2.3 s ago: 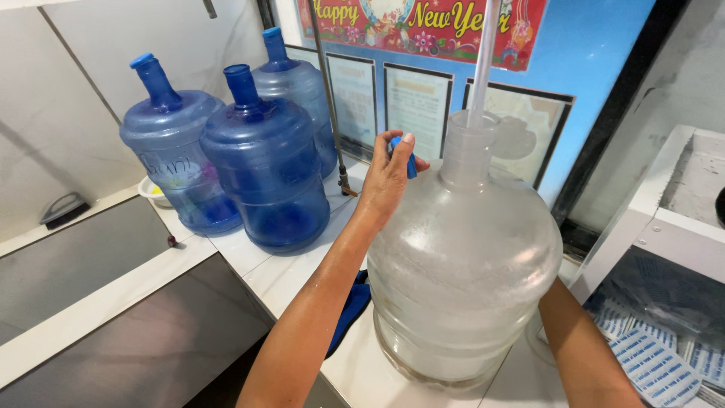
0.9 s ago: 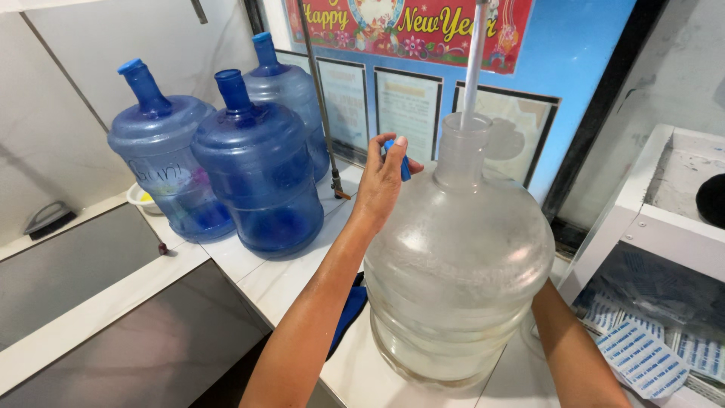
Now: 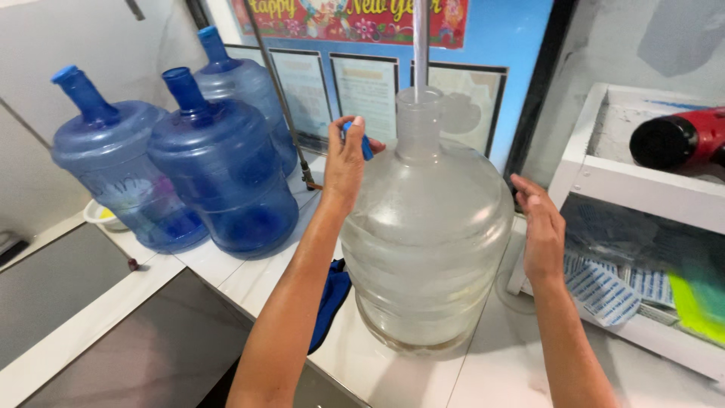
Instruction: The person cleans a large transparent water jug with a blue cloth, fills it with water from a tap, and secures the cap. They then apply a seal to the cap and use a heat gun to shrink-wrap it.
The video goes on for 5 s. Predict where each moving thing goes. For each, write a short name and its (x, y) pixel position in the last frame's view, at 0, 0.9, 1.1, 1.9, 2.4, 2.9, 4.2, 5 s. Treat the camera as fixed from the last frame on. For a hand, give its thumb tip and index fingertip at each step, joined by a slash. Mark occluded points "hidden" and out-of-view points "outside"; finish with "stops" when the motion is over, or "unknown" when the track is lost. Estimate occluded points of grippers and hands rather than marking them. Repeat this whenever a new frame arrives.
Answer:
blue jug cap: (359, 141) (359, 143) (358, 143) (349, 148) (349, 148) (349, 148) (359, 107) (351, 100)
left hand: (357, 121)/(358, 120) (356, 121)/(356, 121) (356, 122)/(356, 121) (343, 124)/(348, 124) (344, 125)/(348, 125) (343, 126)/(347, 125) (347, 83)/(360, 87) (331, 66)/(351, 73)
right hand: (531, 200)/(511, 182) (519, 202)/(502, 184) (522, 201)/(503, 187) (452, 188)/(440, 192) (458, 190)/(445, 194) (453, 183)/(440, 188) (457, 186)/(442, 192) (449, 193)/(432, 200)

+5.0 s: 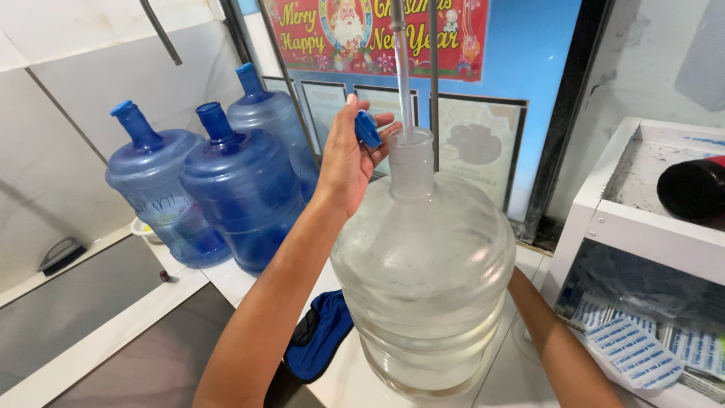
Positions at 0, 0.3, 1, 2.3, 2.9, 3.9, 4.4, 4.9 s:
blue jug cap: (367, 129) (374, 127) (412, 111) hidden hidden (454, 150) (449, 153) (448, 137)
left hand: (346, 98)/(369, 103) (359, 96)/(376, 103) (417, 78)/(433, 87) (489, 154)/(493, 145) (509, 163)/(502, 168) (500, 116)/(509, 144) (502, 108)/(500, 148) (454, 140)/(464, 128)
right hand: (476, 222)/(459, 227) (484, 227)/(467, 232) (567, 198)/(536, 191) (423, 124)/(430, 120) (477, 139)/(449, 133) (458, 168)/(469, 137) (457, 171)/(468, 142) (463, 154)/(464, 131)

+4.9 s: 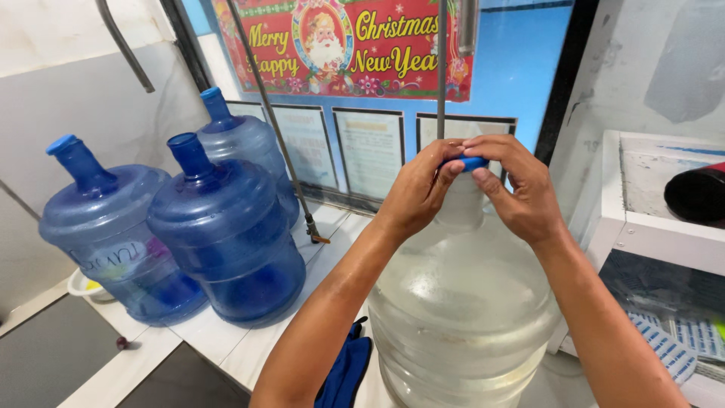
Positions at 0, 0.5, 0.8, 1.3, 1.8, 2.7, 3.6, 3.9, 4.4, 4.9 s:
blue jug cap: (470, 163) (465, 177) (466, 181) (461, 165) (465, 169) (465, 169) (465, 169) (465, 169) hidden hidden
white and blue printed shrink seal: (666, 349) (666, 349) (666, 349) (666, 349) (643, 331) (632, 208) (425, 122) (429, 140) (461, 145) (464, 173)
red and black heat gun: (700, 195) (700, 195) (700, 195) (700, 195) (700, 195) (700, 195) outside outside outside outside
left hand: (459, 163)/(464, 151) (467, 194)/(472, 164) (469, 196)/(475, 174) (455, 192)/(458, 165) (559, 285)/(576, 247) (612, 214)/(617, 208) (420, 108)/(428, 117) (435, 139)/(433, 136) (481, 170)/(444, 141) (486, 202)/(439, 168)
right hand: (469, 177)/(469, 154) (470, 195)/(474, 170) (476, 195)/(481, 175) (486, 205)/(486, 170) (632, 361)/(640, 345) (648, 240)/(694, 187) (702, 194)/outside (706, 190)/outside outside/(719, 173) outside/(715, 218)

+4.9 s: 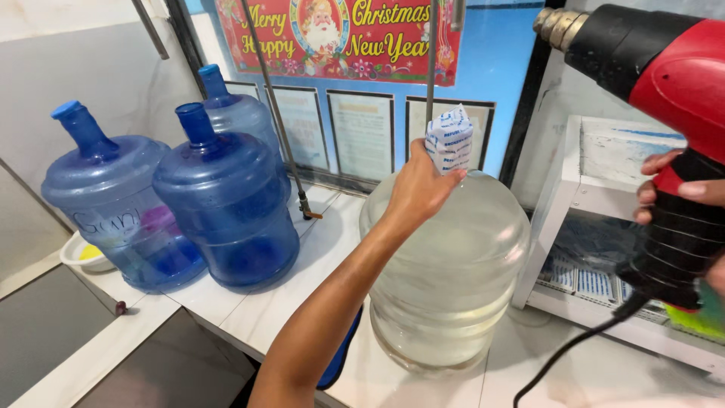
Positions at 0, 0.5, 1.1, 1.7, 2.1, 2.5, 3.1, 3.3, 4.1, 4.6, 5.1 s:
white and blue printed shrink seal: (450, 141) (456, 134) (457, 137) (456, 147) (453, 148) (448, 146) (445, 148) (445, 148) (433, 169) (434, 177) (428, 176)
red and black heat gun: (685, 91) (690, 135) (672, 131) (693, 135) (689, 152) (670, 184) (644, 235) (645, 228) (643, 248) (634, 251) (625, 238)
left hand: (468, 169)/(427, 139) (476, 153)/(444, 133) (480, 156)/(444, 133) (464, 168)/(456, 129) (456, 169)/(454, 130) (453, 168)/(453, 130) (426, 169)/(426, 130) (401, 138)/(410, 128) (466, 129)/(463, 125) (460, 129)/(449, 130) (456, 126)/(439, 133)
right hand: (679, 199)/(661, 185) (706, 229)/(679, 227) (675, 217)/(653, 217) (687, 214)/(663, 221) (690, 231)/(654, 236) (665, 252)/(630, 260) (630, 292)/(610, 269) (622, 296)/(599, 273) (624, 298)/(596, 282) (616, 297)/(587, 290) (609, 282)/(586, 273)

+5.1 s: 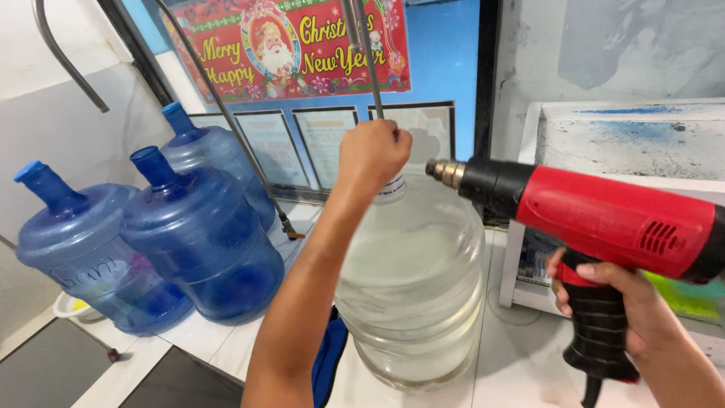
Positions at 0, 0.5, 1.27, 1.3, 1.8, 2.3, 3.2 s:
large transparent water jug: (408, 278) (400, 274) (405, 270) (404, 269) (503, 251) (616, 325) outside
white and blue printed shrink seal: (391, 184) (375, 162) (391, 186) (384, 187) (485, 192) (617, 199) hidden
red and black heat gun: (595, 221) (598, 217) (643, 149) (646, 150) outside hidden (623, 119)
left hand: (408, 131)/(396, 139) (332, 116)/(348, 101) (499, 303)/(527, 308) (492, 302)/(520, 305) (539, 326)/(561, 325) (547, 350)/(566, 344) (601, 338)/(614, 328)
right hand: (581, 269)/(560, 262) (585, 267)/(562, 252) (657, 170)/(678, 145) (660, 169)/(682, 145) outside outside (583, 154)/(615, 149)

